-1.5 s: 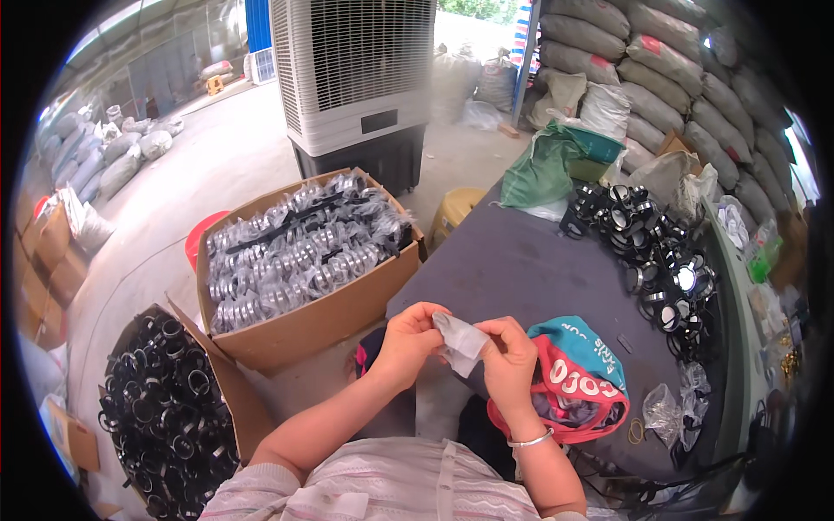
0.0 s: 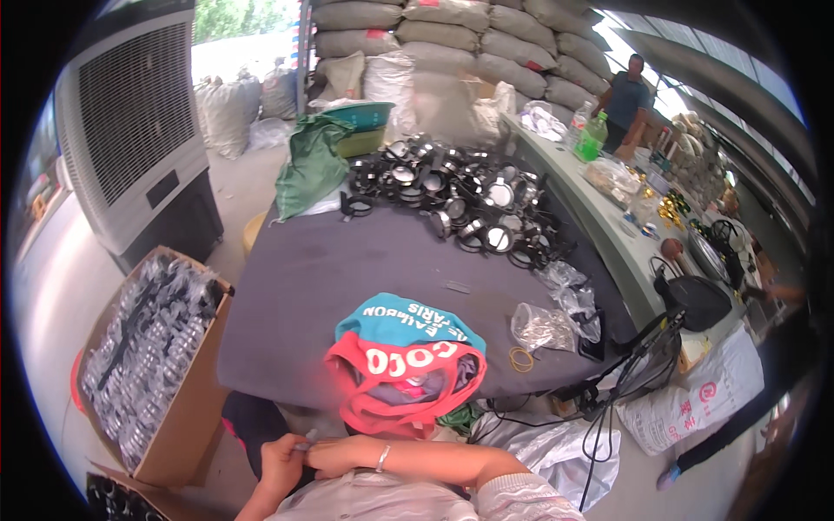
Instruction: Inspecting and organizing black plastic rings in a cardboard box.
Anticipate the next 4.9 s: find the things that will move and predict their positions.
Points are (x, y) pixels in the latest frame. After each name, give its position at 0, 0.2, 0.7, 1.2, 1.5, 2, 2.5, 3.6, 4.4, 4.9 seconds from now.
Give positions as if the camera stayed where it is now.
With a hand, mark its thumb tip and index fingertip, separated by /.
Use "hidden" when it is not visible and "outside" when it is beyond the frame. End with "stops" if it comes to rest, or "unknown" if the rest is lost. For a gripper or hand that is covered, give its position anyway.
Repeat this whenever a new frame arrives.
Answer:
white wet wipe: (305, 444) (308, 457) (250, 423) (312, 437) hidden hidden hidden hidden hidden hidden
left hand: (296, 448)/(302, 444) (309, 458)/(314, 450) (250, 443)/(249, 431) (303, 448)/(307, 438) (346, 450)/(351, 442) (343, 446)/(346, 435) (323, 439)/(324, 431) (362, 445)/(355, 444) (341, 446)/(337, 436) (331, 435)/(329, 430)
right hand: (322, 479)/(312, 465) (326, 483)/(325, 476) (319, 450)/(287, 439) (326, 460)/(303, 446) (335, 471)/(326, 466) (357, 463)/(356, 458) (351, 456)/(332, 438) (348, 453)/(330, 440) (341, 448)/(336, 441) (335, 434)/(330, 429)

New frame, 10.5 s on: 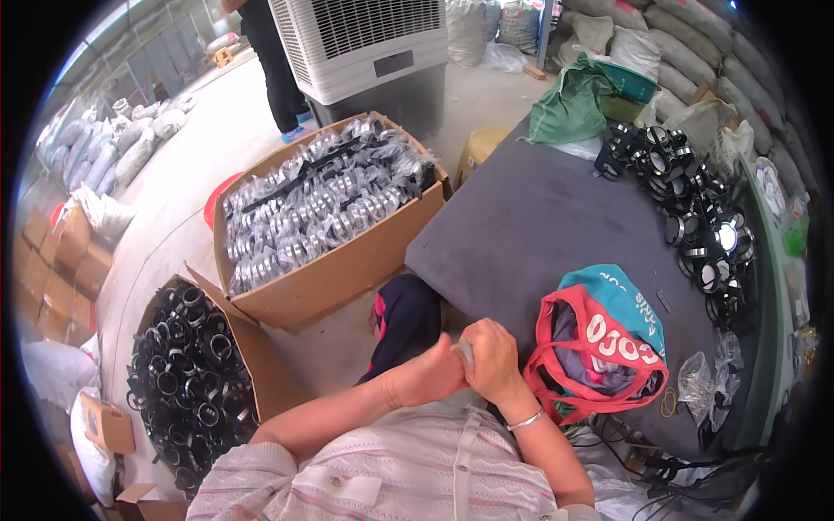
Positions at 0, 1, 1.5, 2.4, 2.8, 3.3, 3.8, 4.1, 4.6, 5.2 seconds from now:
white wet wipe: (464, 352) (431, 353) (460, 318) (465, 330) (450, 334) (411, 366) (390, 363) (442, 354) (448, 346) (429, 361)
left hand: (440, 330)/(497, 353) (457, 389)/(470, 376) (406, 298)/(460, 319) (401, 302)/(467, 310) (437, 391)/(460, 316) (446, 369)/(456, 347) (458, 373)/(470, 362) (442, 383)/(448, 379) (439, 345)/(444, 336) (430, 348)/(438, 333)
right hand: (460, 347)/(470, 343) (440, 354)/(439, 350) (466, 332)/(473, 329) (468, 316)/(474, 314) (453, 323)/(458, 319) (425, 363)/(420, 354) (404, 367)/(404, 359) (447, 341)/(450, 336) (456, 338)/(451, 334) (441, 321)/(444, 339)

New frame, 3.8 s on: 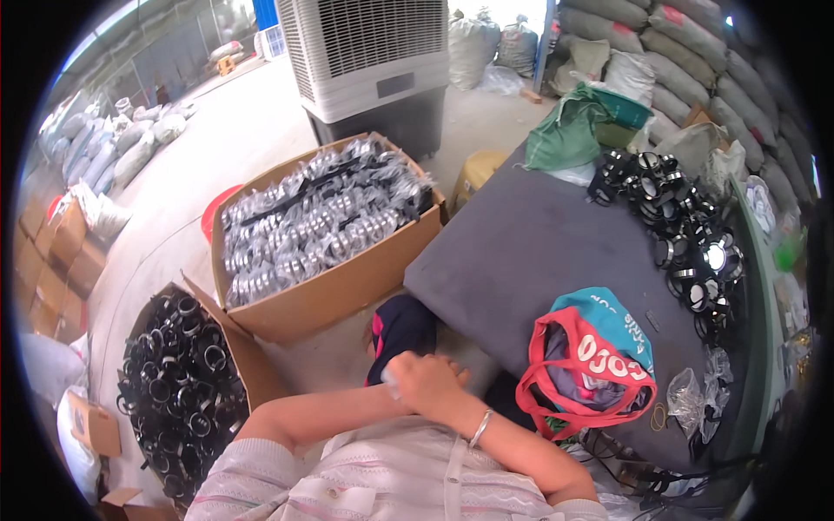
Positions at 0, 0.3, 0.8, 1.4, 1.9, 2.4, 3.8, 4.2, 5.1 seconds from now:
white wet wipe: (390, 378) (439, 371) (447, 363) (427, 377) (426, 336) (459, 378) (473, 367) (467, 373) (460, 329)
left hand: (453, 390)/(465, 380) (438, 399)/(444, 396) (438, 361)/(443, 354) (428, 364)/(436, 350) (419, 329)/(423, 326) (445, 393)/(456, 391) (466, 361)/(470, 349) (461, 371)/(467, 376) (398, 317)/(466, 324)
right hand: (403, 382)/(403, 374) (445, 359)/(448, 354) (454, 355)/(450, 351) (440, 339)/(441, 357) (461, 367)/(463, 356) (439, 378)/(434, 347) (479, 390)/(496, 357) (465, 381)/(474, 377) (455, 351)/(459, 350)

